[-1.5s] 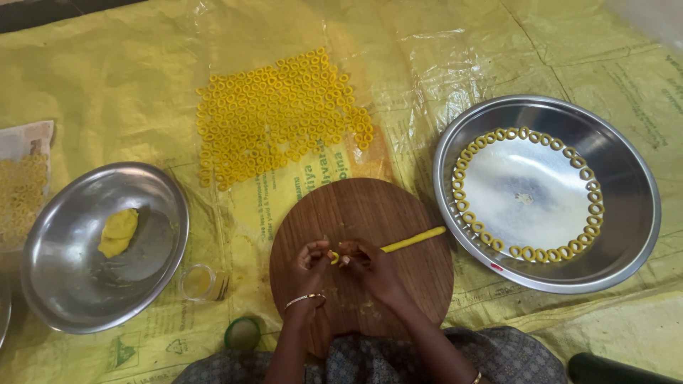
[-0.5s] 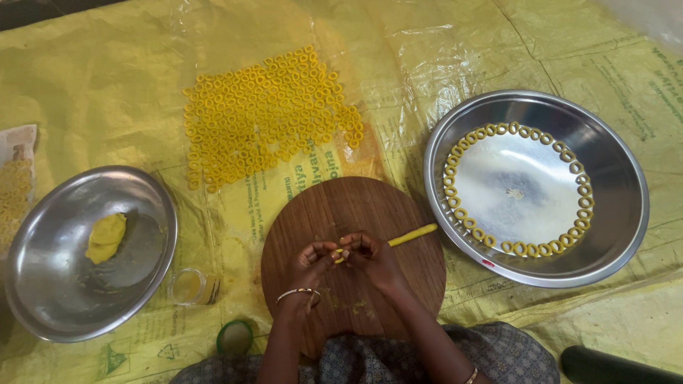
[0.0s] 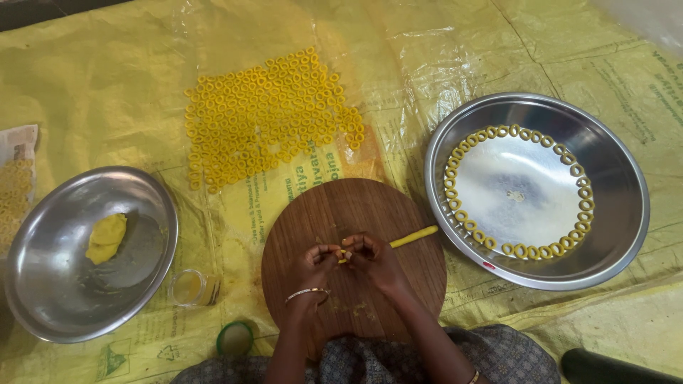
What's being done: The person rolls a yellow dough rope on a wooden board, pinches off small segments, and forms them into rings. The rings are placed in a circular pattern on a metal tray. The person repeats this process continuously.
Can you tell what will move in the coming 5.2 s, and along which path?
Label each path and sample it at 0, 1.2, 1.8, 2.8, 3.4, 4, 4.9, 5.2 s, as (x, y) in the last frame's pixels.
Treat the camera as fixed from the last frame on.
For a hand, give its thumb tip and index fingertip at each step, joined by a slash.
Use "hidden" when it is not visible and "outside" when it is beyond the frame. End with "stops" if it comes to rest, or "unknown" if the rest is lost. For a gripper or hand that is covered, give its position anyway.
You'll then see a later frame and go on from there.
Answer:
yellow dough ring: (344, 256) (345, 255) (345, 254) (352, 247) (376, 246) (385, 243) (369, 281) (359, 250)
round steel tray: (537, 191) (537, 191) (537, 191) (537, 191) (537, 191) (537, 191) (545, 191) (554, 200)
left hand: (338, 254)/(339, 249) (337, 250)/(339, 244) (337, 248)/(337, 242) (344, 245)/(344, 239) (370, 243)/(366, 236) (376, 242)/(373, 232) (361, 276)/(361, 271) (355, 249)/(353, 244)
right hand: (348, 256)/(346, 245) (354, 252)/(351, 240) (354, 252)/(351, 240) (359, 247)/(355, 242) (380, 247)/(377, 239) (389, 244)/(385, 235) (462, 251)/(466, 236) (483, 260)/(481, 247)

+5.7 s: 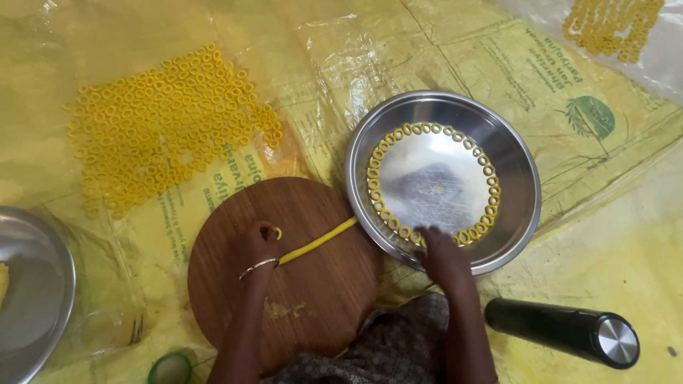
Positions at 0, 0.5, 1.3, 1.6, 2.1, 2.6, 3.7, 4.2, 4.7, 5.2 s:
yellow dough rope: (318, 242) (326, 234) (282, 271) (253, 285) stops
left hand: (273, 229)/(269, 227) (334, 240)/(321, 221) (280, 275)/(274, 264) (308, 226)/(310, 216) (322, 219)/(317, 211) stops
right hand: (412, 252)/(415, 229) (389, 190)/(384, 180) (389, 183)/(386, 173) (379, 190)/(374, 175) (381, 189)/(372, 179) (383, 191)/(374, 172) (377, 260)/(374, 246) (435, 161)/(439, 150) (441, 159)/(446, 149) (438, 156)/(443, 149)

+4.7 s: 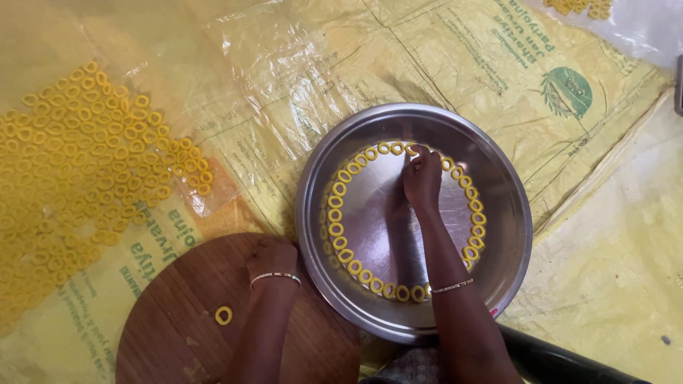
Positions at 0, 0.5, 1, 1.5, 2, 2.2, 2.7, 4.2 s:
right hand: (409, 161)/(413, 148) (406, 158)/(410, 148) (381, 166)/(374, 150) (380, 167)/(375, 151) (378, 167)/(374, 151) (373, 169)/(365, 156) (370, 172)/(362, 157) (358, 181)/(344, 173)

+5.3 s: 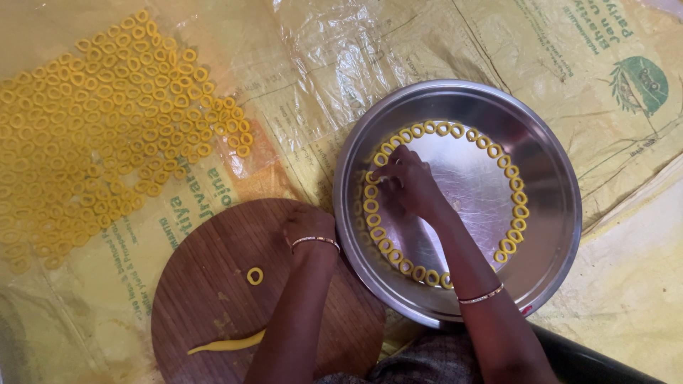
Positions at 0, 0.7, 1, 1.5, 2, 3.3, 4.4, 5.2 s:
left hand: (314, 229)/(303, 214) (314, 227)/(304, 216) (315, 228)/(306, 221) (316, 226)/(305, 215) (318, 223)/(309, 211) (330, 300)/(330, 297) (328, 294)/(328, 291) (332, 311)/(330, 304)
right hand: (394, 184)/(376, 178) (388, 198)/(374, 191) (386, 194)/(373, 185) (384, 213)/(373, 204) (384, 206)/(374, 198) (399, 234)/(382, 231) (407, 244)/(387, 238) (416, 256)/(399, 247)

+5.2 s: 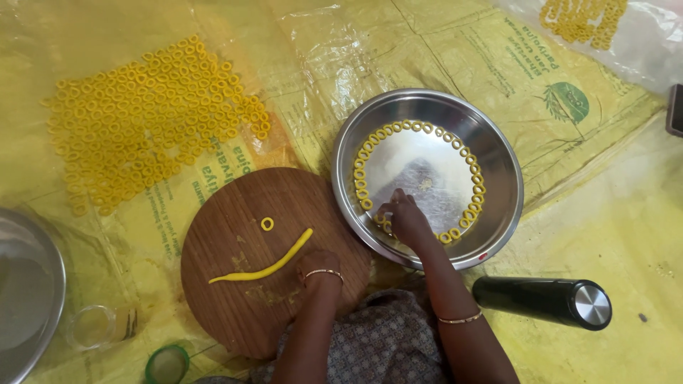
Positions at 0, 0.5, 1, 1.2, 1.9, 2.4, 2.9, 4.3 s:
right hand: (396, 223)/(382, 216) (390, 217)/(373, 215) (403, 224)/(384, 218) (395, 224)/(381, 219) (392, 222)/(376, 216) (402, 227)/(388, 222) (392, 224)/(381, 223) (386, 195)/(374, 194)

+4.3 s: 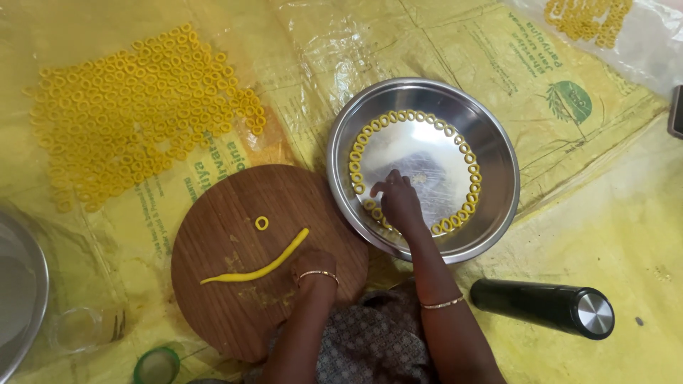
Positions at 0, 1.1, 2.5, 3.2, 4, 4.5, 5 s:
right hand: (387, 197)/(374, 195) (384, 208)/(369, 203) (387, 242)/(393, 235) (380, 192)/(371, 187) (374, 203)/(362, 196) (374, 203)/(359, 189) (371, 203)/(359, 188)

